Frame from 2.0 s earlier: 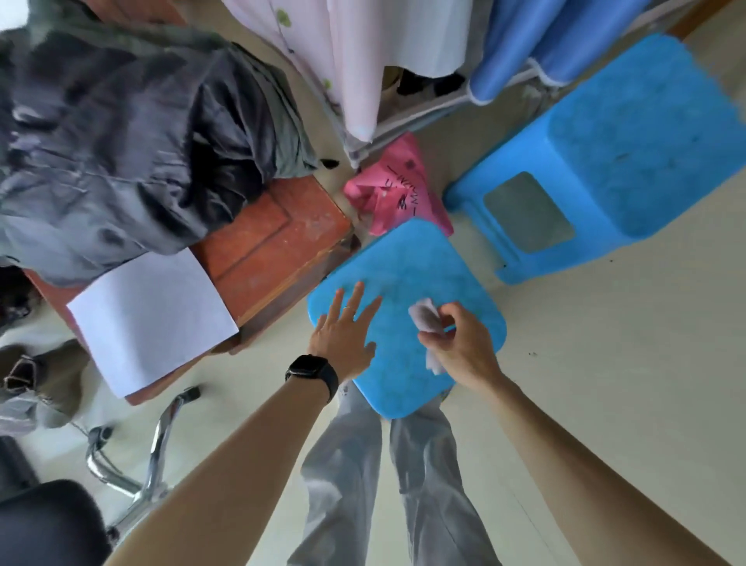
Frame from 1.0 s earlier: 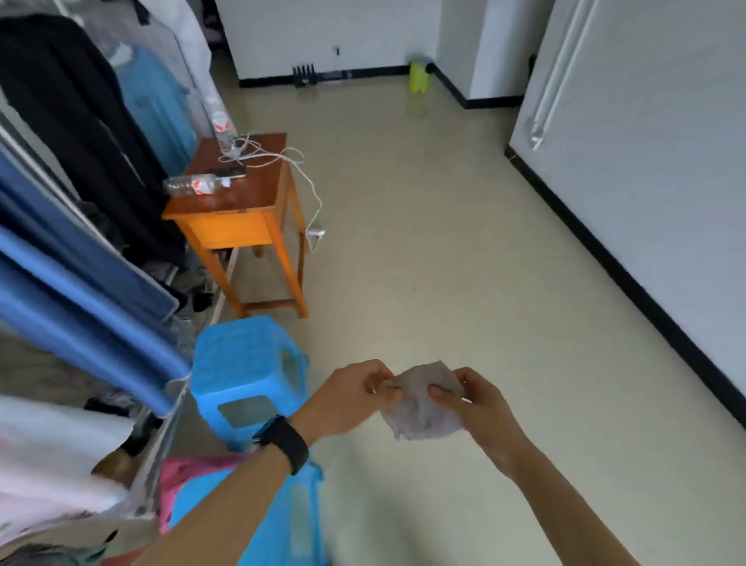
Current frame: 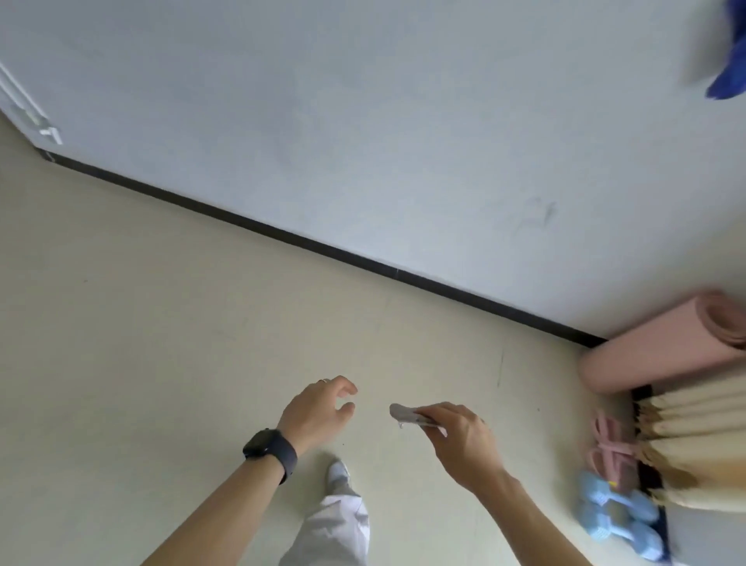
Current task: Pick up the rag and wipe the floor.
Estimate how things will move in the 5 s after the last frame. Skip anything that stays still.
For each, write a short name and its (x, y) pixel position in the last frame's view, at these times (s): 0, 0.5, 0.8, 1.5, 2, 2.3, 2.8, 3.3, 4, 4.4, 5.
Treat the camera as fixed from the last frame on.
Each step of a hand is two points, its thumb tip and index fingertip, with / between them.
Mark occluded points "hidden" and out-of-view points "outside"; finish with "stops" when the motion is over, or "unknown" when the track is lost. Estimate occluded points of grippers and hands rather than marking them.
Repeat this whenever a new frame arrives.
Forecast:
small grey rag: (411, 417) (468, 348) (460, 342) (437, 339) (429, 334) (432, 331) (447, 318) (457, 306) (418, 341) (430, 350) (409, 385)
left hand: (350, 402)/(356, 392) (416, 326)/(417, 324) (414, 331)/(414, 332) (404, 339)/(407, 335) (404, 335)/(407, 327) (402, 331)/(406, 322) (393, 325)/(394, 313) stops
right hand: (424, 422)/(412, 414) (473, 354)/(469, 356) (464, 346)/(459, 346) (440, 339)/(437, 340) (425, 345)/(426, 340) (423, 335)/(430, 329) (440, 321)/(446, 314) (449, 306)/(458, 308) (414, 349)/(413, 338) (422, 356)/(429, 348) (400, 389)/(406, 380)

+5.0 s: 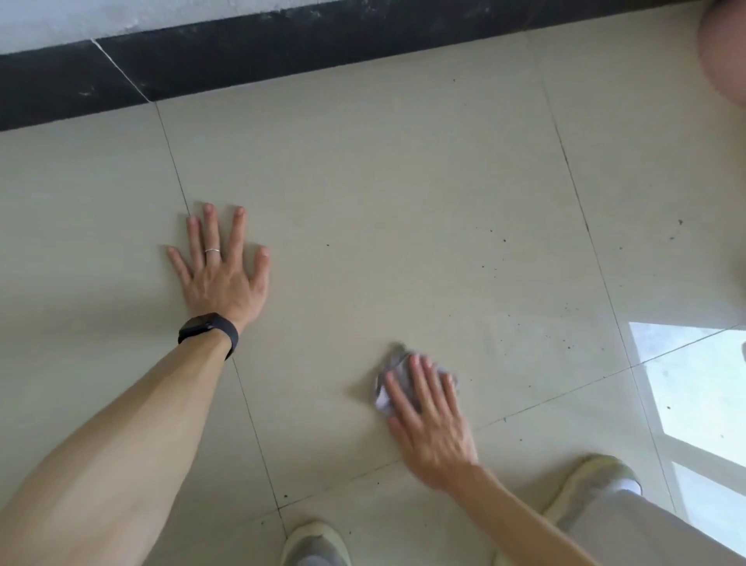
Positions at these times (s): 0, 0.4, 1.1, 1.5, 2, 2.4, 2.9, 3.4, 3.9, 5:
small grey rag: (408, 382) (412, 331) (347, 322) (333, 230) (358, 207) (351, 239) (359, 403) (332, 404) (281, 400) (273, 201)
left hand: (259, 253)/(235, 215) (277, 331)/(256, 290) (277, 327)/(257, 284) (279, 327)/(256, 283) (280, 325)/(255, 281) (274, 334)/(239, 298) (267, 392)/(226, 371) (231, 421)/(200, 388) (215, 444)/(176, 422) (188, 354)/(138, 328)
right hand: (397, 414)/(394, 372) (395, 361)/(402, 323) (345, 357)/(327, 323) (327, 259)/(324, 222) (348, 238)/(343, 200) (354, 268)/(337, 236) (374, 425)/(338, 414) (344, 420)/(308, 413) (296, 424)/(259, 410) (266, 228)/(264, 188)

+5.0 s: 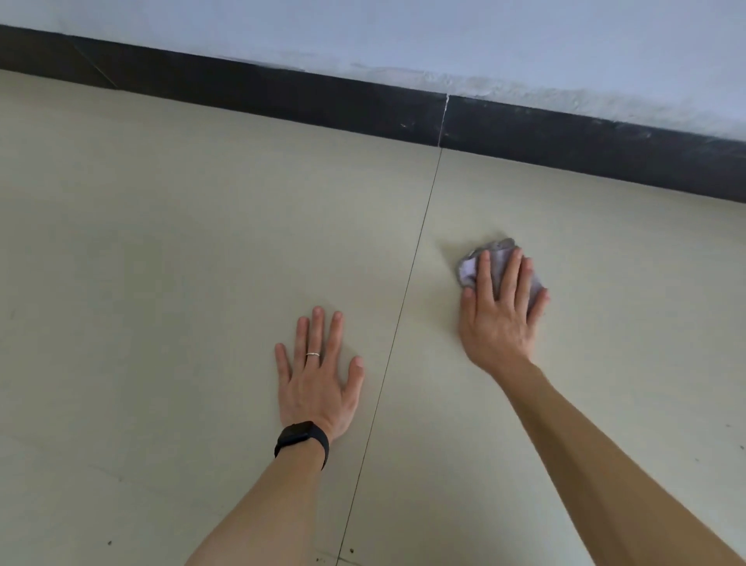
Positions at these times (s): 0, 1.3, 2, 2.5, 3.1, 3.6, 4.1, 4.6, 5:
small grey rag: (495, 270) (433, 178) (379, 325) (312, 467) (313, 486) (321, 307) (370, 264) (387, 221) (360, 193)
left hand: (352, 357)/(331, 313) (354, 358)/(330, 316) (353, 361)/(328, 315) (249, 386)/(227, 347) stops
right hand: (475, 289)/(492, 254) (418, 192)/(427, 161) (374, 360)/(365, 320) (311, 504)/(290, 461) (321, 519)/(289, 489) (317, 334)/(311, 296) (355, 287)/(362, 252) (373, 238)/(384, 206) (354, 213)/(354, 179)

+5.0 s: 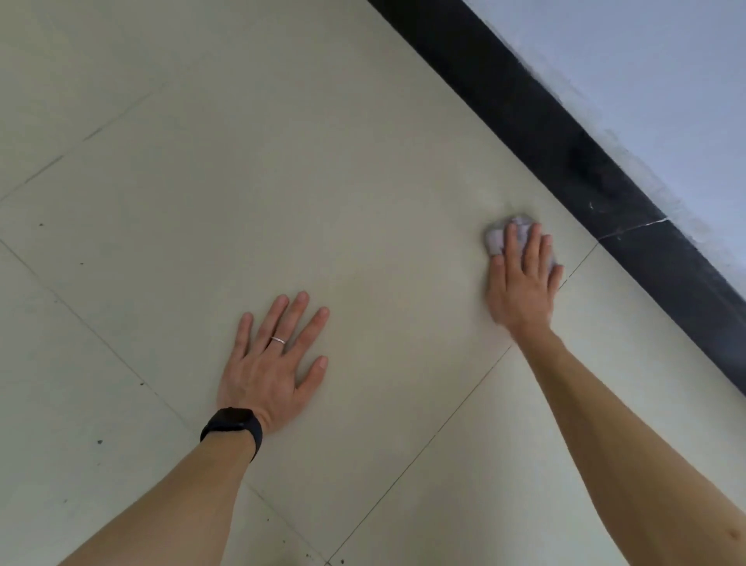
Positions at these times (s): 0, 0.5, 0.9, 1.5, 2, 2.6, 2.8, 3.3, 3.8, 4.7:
small grey rag: (516, 242) (413, 245) (369, 279) (405, 301) (348, 336) (311, 347) (371, 267) (492, 189) (369, 190) (376, 504)
left hand: (317, 356)/(315, 308) (319, 356)/(316, 306) (320, 357)/(317, 306) (311, 354)/(317, 308) (241, 321)/(232, 273) (243, 319)/(232, 272) (242, 321)/(233, 272) (245, 323)/(236, 276) (244, 323)/(234, 275) (265, 346)/(259, 296)
right hand: (500, 256)/(516, 224) (412, 269)/(408, 232) (365, 302)/(360, 262) (386, 325)/(398, 285) (330, 364)/(343, 321) (299, 382)/(297, 337) (357, 297)/(361, 259) (474, 200)/(496, 174) (354, 216)/(363, 179) (381, 485)/(359, 483)

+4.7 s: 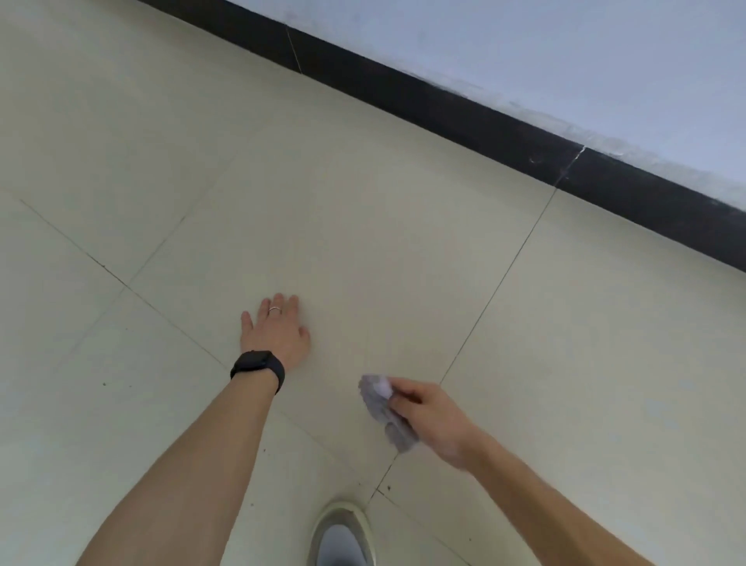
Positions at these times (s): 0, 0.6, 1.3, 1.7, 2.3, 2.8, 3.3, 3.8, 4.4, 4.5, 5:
small grey rag: (387, 411) (447, 313) (403, 322) (244, 325) (231, 296) (310, 233) (393, 200) (418, 138) (304, 129) (314, 119) (275, 208)
left hand: (297, 323)/(289, 291) (206, 395)/(187, 319) (252, 314)/(260, 278) (217, 252)/(224, 219) (214, 224)/(221, 194) (215, 222)/(220, 193) (234, 214)/(233, 185) stops
right hand: (387, 395)/(372, 398) (470, 297)/(416, 260) (409, 343)/(410, 312) (225, 354)/(248, 323) (213, 318)/(226, 290) (288, 248)/(313, 234) (368, 207)/(397, 206) (395, 138)/(428, 139) (293, 145)/(310, 122) (305, 132)/(320, 111) (274, 222)/(277, 202)

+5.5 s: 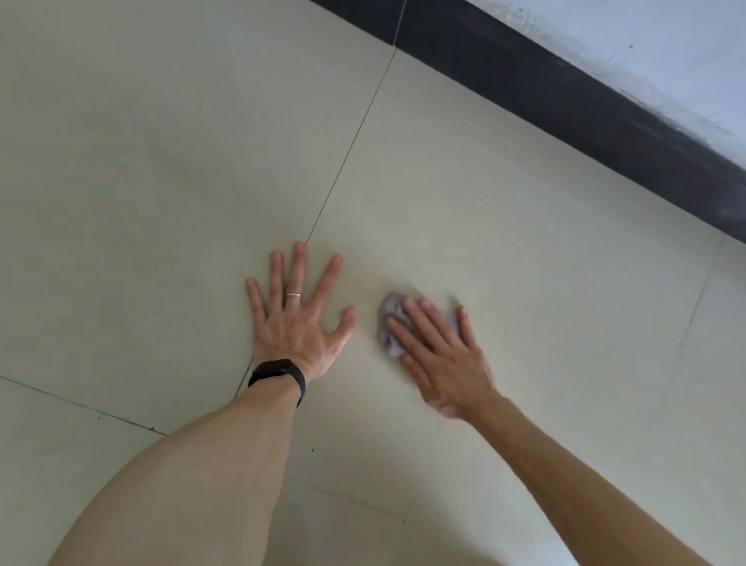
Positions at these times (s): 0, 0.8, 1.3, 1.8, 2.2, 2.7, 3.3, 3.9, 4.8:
small grey rag: (404, 326) (331, 413) (379, 426) (330, 419) (327, 331) (326, 290) (300, 283) (296, 138) (260, 280)
left hand: (348, 308)/(330, 256) (329, 311)/(315, 259) (281, 355)/(261, 305) (261, 346)/(254, 299) (239, 325)/(213, 277) (239, 326)/(213, 277) (241, 326)/(216, 276) stops
right hand: (408, 351)/(398, 312) (322, 446)/(320, 403) (371, 459)/(375, 414) (320, 455)/(319, 411) (314, 361)/(321, 318) (319, 322)/(321, 280) (306, 315)/(295, 275) (308, 163)/(294, 120) (275, 313)/(248, 280)

